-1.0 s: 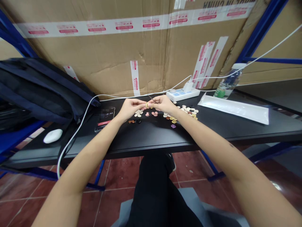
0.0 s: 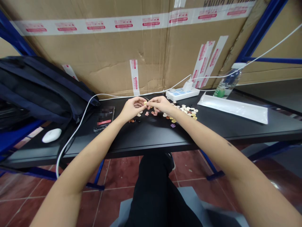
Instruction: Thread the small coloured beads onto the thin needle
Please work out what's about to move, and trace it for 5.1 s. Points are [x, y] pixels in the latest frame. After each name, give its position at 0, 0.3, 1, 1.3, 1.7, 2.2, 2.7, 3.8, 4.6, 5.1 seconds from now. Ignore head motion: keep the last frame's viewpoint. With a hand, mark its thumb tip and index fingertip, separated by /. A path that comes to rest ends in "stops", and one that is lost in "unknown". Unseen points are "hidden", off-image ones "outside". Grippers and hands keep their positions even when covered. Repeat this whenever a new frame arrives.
left hand: [148, 107]/[146, 103] [149, 107]/[145, 105] [149, 108]/[145, 106] [149, 108]/[145, 106] [149, 108]/[144, 106] [149, 109]/[144, 107] [149, 109]/[145, 107] [149, 110]/[145, 108] stops

